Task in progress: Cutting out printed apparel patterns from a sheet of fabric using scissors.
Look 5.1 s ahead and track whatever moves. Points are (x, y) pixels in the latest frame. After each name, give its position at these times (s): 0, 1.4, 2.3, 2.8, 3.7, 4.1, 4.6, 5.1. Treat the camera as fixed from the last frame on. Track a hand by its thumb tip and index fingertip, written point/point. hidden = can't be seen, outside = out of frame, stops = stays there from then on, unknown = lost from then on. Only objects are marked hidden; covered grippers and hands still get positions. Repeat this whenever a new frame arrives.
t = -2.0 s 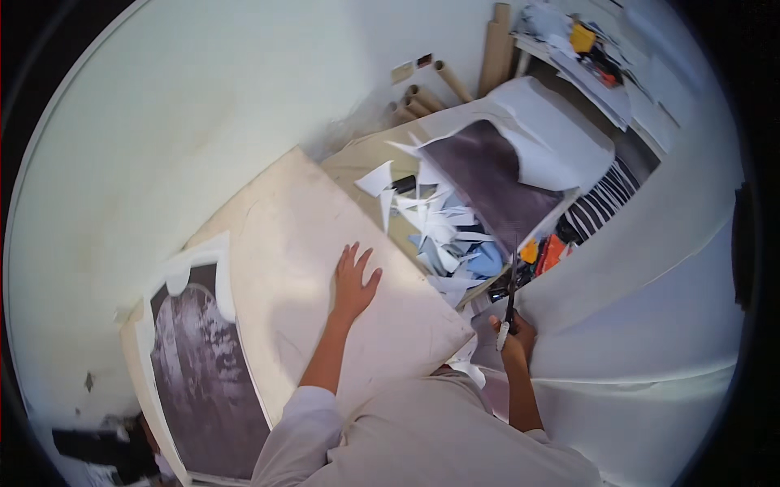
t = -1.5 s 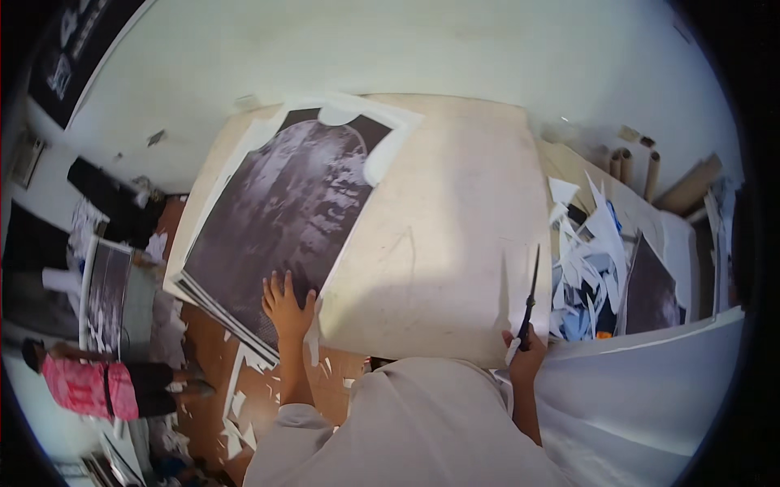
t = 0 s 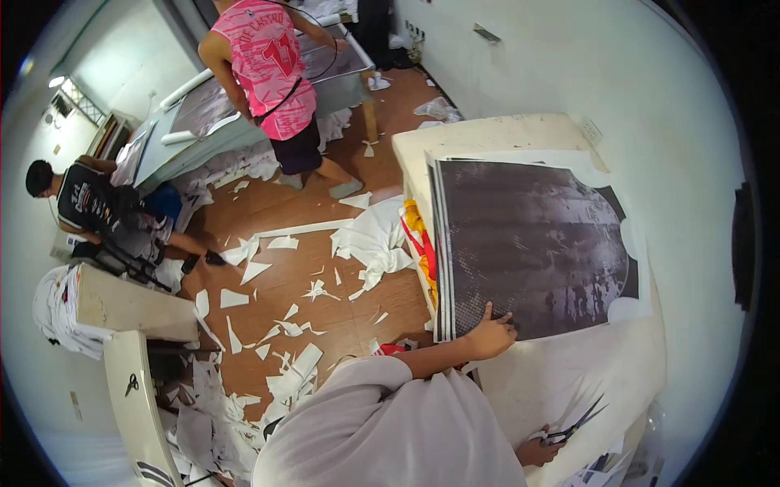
large black scissors: (568, 431) (556, 432) (535, 449) (518, 457) (525, 460) (523, 448) (536, 434) (536, 431)
dark printed shirt panel: (534, 247) (529, 242) (535, 302) (560, 354) (559, 347) (586, 344) (589, 358) (590, 358)
left hand: (508, 343)/(506, 335) (457, 297)/(456, 289) (434, 365)/(440, 364) (529, 393)/(544, 386) (534, 324)/(541, 306) (550, 373)/(564, 360) (530, 394)/(545, 388) (527, 399)/(543, 389)
right hand: (548, 428)/(564, 441) (531, 429)/(550, 445) (507, 441)/(525, 458) (494, 448)/(505, 458) (500, 456)/(514, 463) (503, 451)/(507, 448) (522, 439)/(516, 439) (523, 436)/(517, 436)

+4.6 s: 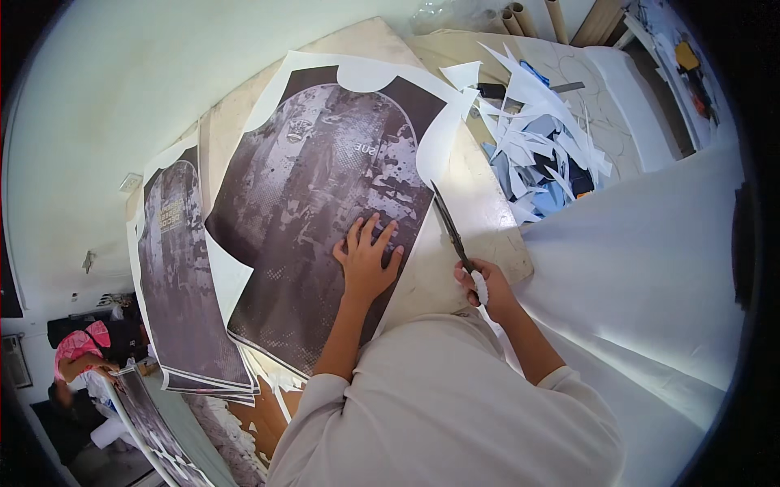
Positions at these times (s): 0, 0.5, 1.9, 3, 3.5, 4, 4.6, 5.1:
large black scissors: (457, 241) (453, 240) (425, 194) (452, 138) (507, 89) (541, 219) (517, 202) (497, 195)
dark printed shirt panel: (323, 207) (320, 209) (315, 209) (311, 223) (334, 198) (353, 210) (334, 214) (337, 209)
left hand: (396, 249)/(390, 225) (400, 255)/(391, 230) (399, 262)/(387, 235) (418, 250)/(406, 222) (426, 220)/(420, 192) (425, 255)/(426, 230) (371, 279)/(373, 261) (367, 275)/(371, 255)
right hand: (455, 271)/(456, 272) (451, 267)/(452, 270) (411, 210)/(406, 219) (460, 137)/(452, 125) (492, 106)/(494, 109) (514, 208)/(519, 193) (484, 226)/(524, 215) (474, 224)/(511, 211)

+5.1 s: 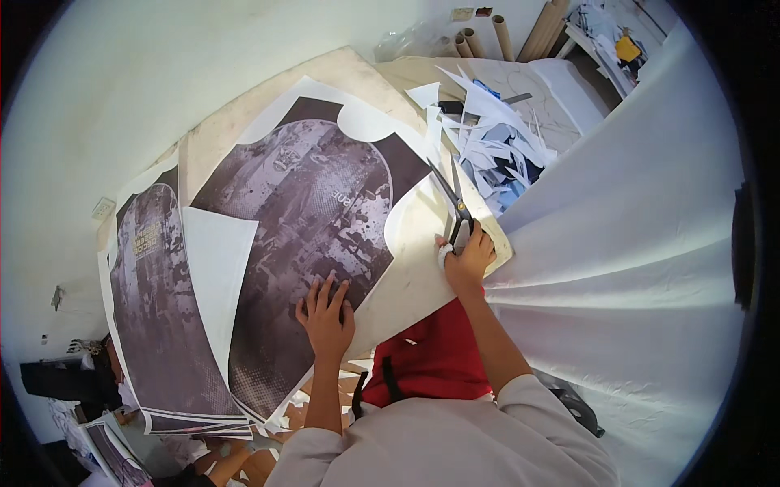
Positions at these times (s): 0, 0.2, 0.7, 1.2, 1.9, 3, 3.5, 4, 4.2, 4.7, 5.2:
large black scissors: (461, 208) (458, 217) (456, 219) (459, 215) (459, 197) (465, 271) (453, 259) (453, 254) (452, 255) (449, 252) (445, 242)
dark printed shirt panel: (305, 241) (306, 244) (300, 235) (305, 239) (309, 235) (275, 222) stops
left hand: (343, 304)/(344, 284) (342, 313)/(342, 293) (337, 316)/(338, 296) (346, 315)/(346, 296) (337, 308)/(342, 290) (420, 253)/(420, 232) (420, 254)/(422, 233) (422, 252)/(428, 229) stops
right hand: (441, 240)/(477, 221) (438, 249)/(474, 230) (438, 253)/(472, 230) (443, 251)/(476, 228) (447, 235)/(475, 212) (467, 308)/(466, 303) (452, 287)/(454, 289) (455, 283)/(454, 285) (454, 285)/(453, 286) (451, 283)/(448, 284) (447, 268)/(444, 270)

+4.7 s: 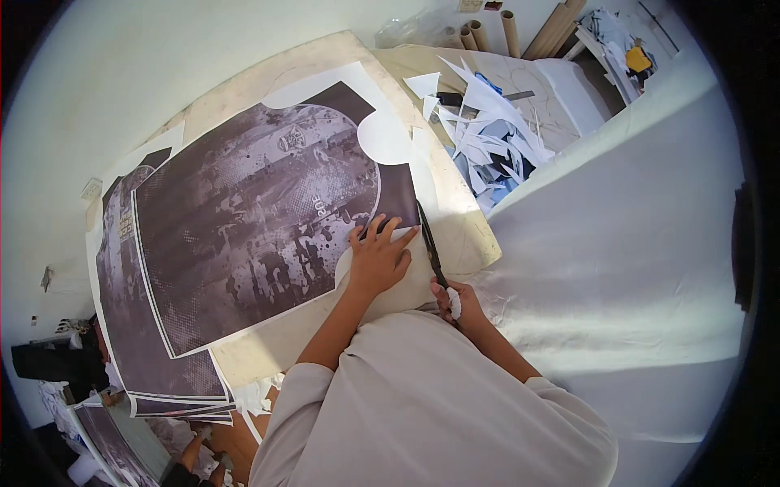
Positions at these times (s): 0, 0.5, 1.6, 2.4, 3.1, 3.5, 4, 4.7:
large black scissors: (433, 253) (430, 243) (424, 159) (403, 108) (436, 106) (498, 148) (463, 230) (435, 257)
dark printed shirt panel: (260, 215) (259, 217) (266, 217) (269, 209) (271, 206) (273, 205) (259, 179) (237, 198)
long white offcut strip: hidden hidden hidden (434, 163) (419, 116) (415, 122) stops
left hand: (404, 251)/(414, 230) (404, 251)/(413, 228) (410, 258)/(419, 235) (419, 266)/(426, 244) (427, 261)/(435, 236) (421, 241)/(419, 216) (324, 300)/(312, 308) (371, 244)/(360, 227)
right hand: (432, 286)/(429, 285) (428, 270)/(426, 271) (424, 172)/(435, 181) (407, 119)/(424, 123) (431, 103)/(436, 110) (490, 166)/(489, 173) (450, 267)/(453, 260) (440, 289)/(438, 278)

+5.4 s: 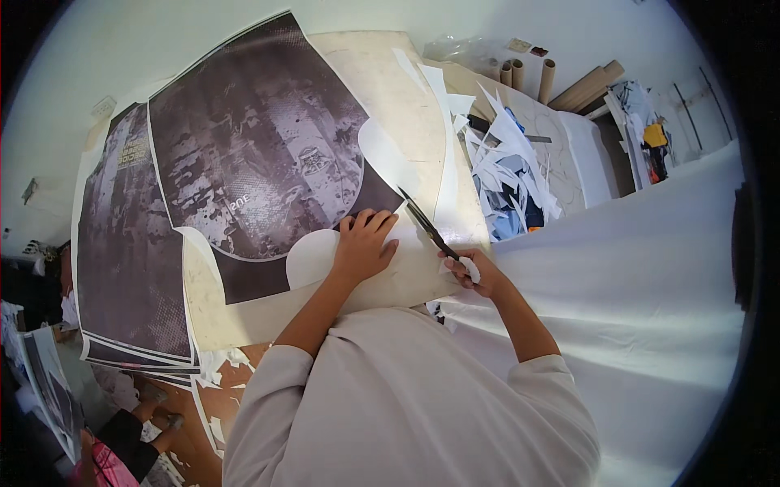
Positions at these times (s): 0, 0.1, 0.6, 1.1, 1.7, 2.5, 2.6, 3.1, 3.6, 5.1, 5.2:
large black scissors: (436, 237) (437, 235) (434, 231) (410, 200) (393, 166) (441, 183) (461, 197) (467, 260) (507, 290) (533, 309) (533, 314)
dark printed shirt panel: (262, 158) (261, 159) (262, 156) (259, 150) (256, 148) (259, 150) (260, 144) (266, 142) stops
left hand: (394, 243)/(393, 216) (395, 242)/(398, 212) (395, 242)/(401, 212) (397, 242)/(402, 212) (400, 248)/(403, 218) (397, 251)/(399, 218) (396, 245)/(396, 212) (433, 185)/(417, 156) (433, 273)/(436, 238) (464, 376)/(475, 374) (454, 303)/(463, 297)
right hand: (451, 262)/(439, 258) (452, 260)/(440, 257) (448, 254)/(440, 253) (418, 223)/(420, 230) (392, 180)/(405, 191) (434, 206)/(433, 208) (451, 220)/(449, 219) (437, 286)/(451, 278) (478, 319)/(490, 304) (495, 335)/(518, 318) (496, 343)/(515, 325)

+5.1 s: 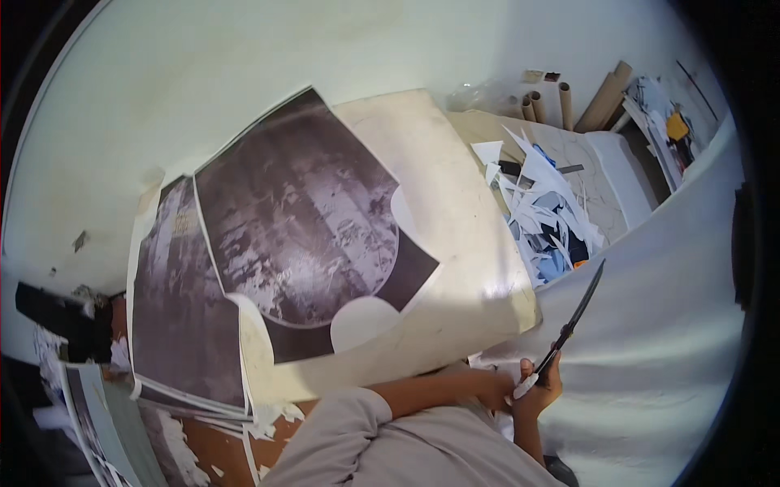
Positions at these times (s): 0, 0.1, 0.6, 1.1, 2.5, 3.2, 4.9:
large black scissors: (564, 334) (565, 339) (528, 329) (530, 337) (646, 336) (649, 394) (569, 425)
dark printed shirt panel: (305, 222) (305, 222) (366, 233) (421, 224) (588, 176) (565, 189) (630, 165)
white curtain: (646, 329) (646, 329) (646, 329) (646, 329) (680, 339) (668, 408) (650, 467)
left hand: (507, 404)/(517, 402) (491, 336)/(500, 330) (414, 364)/(416, 342) (355, 326)/(337, 302) (547, 225)/(539, 216) (528, 218)/(520, 224) (647, 102)/(648, 102)
right hand: (530, 363)/(551, 343) (531, 370)/(549, 351) (507, 369)/(517, 351) (521, 376)/(531, 360) (632, 341)/(629, 339) (640, 394)/(638, 393) (567, 403)/(559, 406)

